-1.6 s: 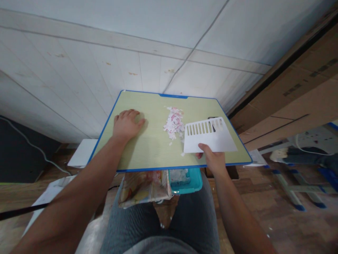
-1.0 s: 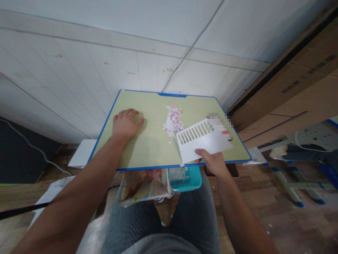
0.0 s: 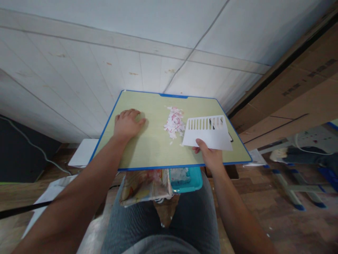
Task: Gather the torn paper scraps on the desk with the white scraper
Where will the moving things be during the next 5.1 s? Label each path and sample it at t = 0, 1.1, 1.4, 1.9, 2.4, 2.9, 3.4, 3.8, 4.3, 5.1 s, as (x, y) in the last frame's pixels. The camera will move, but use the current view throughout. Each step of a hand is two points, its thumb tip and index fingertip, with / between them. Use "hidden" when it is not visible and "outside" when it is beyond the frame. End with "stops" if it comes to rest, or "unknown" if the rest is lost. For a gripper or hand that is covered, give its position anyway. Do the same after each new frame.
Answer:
white slotted plastic scraper: (206, 133) (209, 137) (208, 140) (207, 141) (210, 135) (205, 136) (205, 140) (202, 142) (202, 142) (188, 148)
right hand: (195, 139)/(198, 148) (198, 144)/(201, 154) (199, 147)/(202, 153) (199, 150)/(203, 155) (197, 139)/(200, 144) (193, 141)/(195, 150) (193, 145)/(196, 155) (190, 149)/(193, 159) (190, 148)/(193, 159) (178, 155)/(181, 166)

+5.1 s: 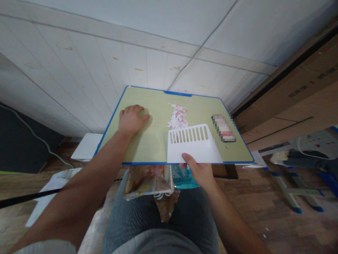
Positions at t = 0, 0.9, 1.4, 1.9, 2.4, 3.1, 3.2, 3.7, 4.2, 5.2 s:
white slotted plastic scraper: (191, 145) (207, 138) (199, 140) (207, 140) (209, 138) (205, 135) (206, 139) (207, 140) (206, 140) (207, 121)
right hand: (182, 151)/(183, 163) (195, 141)/(197, 149) (186, 145)/(188, 154) (195, 148)/(199, 156) (198, 145)/(200, 152) (194, 143)/(197, 149) (197, 146)/(200, 151) (199, 147)/(202, 153) (198, 147)/(201, 153) (196, 127)/(197, 132)

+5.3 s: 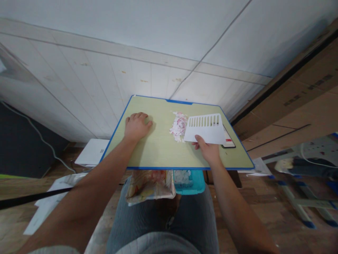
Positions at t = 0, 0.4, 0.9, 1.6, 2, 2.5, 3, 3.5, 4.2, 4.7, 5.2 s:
white slotted plastic scraper: (204, 128) (209, 132) (214, 136) (213, 144) (214, 147) (214, 151) (206, 150) (189, 147) (190, 147) (187, 149) (207, 133)
right hand: (194, 135)/(196, 142) (198, 137)/(199, 144) (202, 138)/(202, 148) (201, 149)/(203, 159) (203, 152)/(205, 161) (202, 155)/(203, 163) (195, 155)/(197, 167) (179, 152)/(181, 165) (179, 152)/(182, 164) (177, 155)/(180, 164) (196, 136)/(197, 140)

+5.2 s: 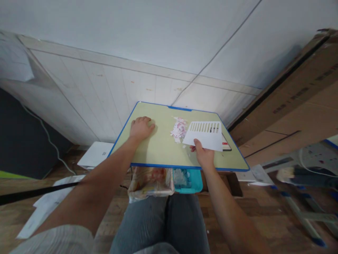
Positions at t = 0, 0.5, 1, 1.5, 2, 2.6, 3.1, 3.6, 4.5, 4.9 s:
white slotted plastic scraper: (204, 135) (207, 138) (213, 148) (215, 150) (214, 150) (214, 151) (211, 130) (210, 133) (213, 132) (208, 132)
right hand: (195, 137)/(195, 142) (196, 140)/(198, 148) (202, 149)/(203, 159) (204, 154)/(206, 161) (205, 155)/(207, 163) (206, 157)/(209, 162) (201, 132)/(201, 137) (201, 135)/(201, 139) (201, 135)/(202, 139) (198, 135)/(198, 140)

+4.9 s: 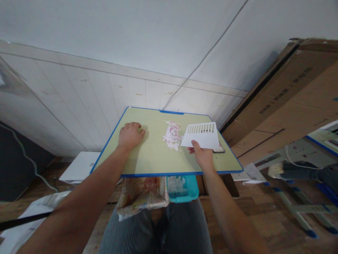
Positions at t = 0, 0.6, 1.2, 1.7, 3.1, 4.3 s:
white slotted plastic scraper: (201, 135) (200, 140) (196, 142) (189, 147) (206, 149) (199, 146)
left hand: (142, 130)/(141, 128) (143, 130)/(140, 127) (142, 130)/(141, 127) (143, 130)/(141, 127) (141, 148)/(140, 142) (141, 147)/(140, 141)
right hand: (190, 139)/(191, 144) (190, 142)/(190, 150) (185, 146)/(186, 152) (179, 152)/(181, 161) (192, 150)/(192, 162) (189, 151)/(190, 159)

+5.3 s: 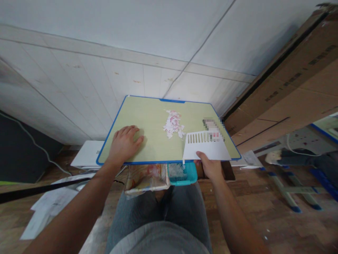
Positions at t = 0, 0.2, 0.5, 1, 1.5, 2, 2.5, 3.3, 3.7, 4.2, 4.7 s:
white slotted plastic scraper: (205, 146) (206, 147) (213, 139) (207, 128) (204, 136) (187, 140) (183, 141) (179, 143) (182, 143) (192, 131) (191, 128)
right hand: (196, 151)/(198, 159) (197, 152)/(199, 159) (201, 142)/(203, 146) (196, 130)/(198, 134) (194, 140)/(195, 147) (177, 146)/(179, 154) (174, 146)/(176, 153) (169, 150)/(171, 161) (175, 148)/(177, 156) (181, 134)/(182, 140) (182, 131)/(183, 138)

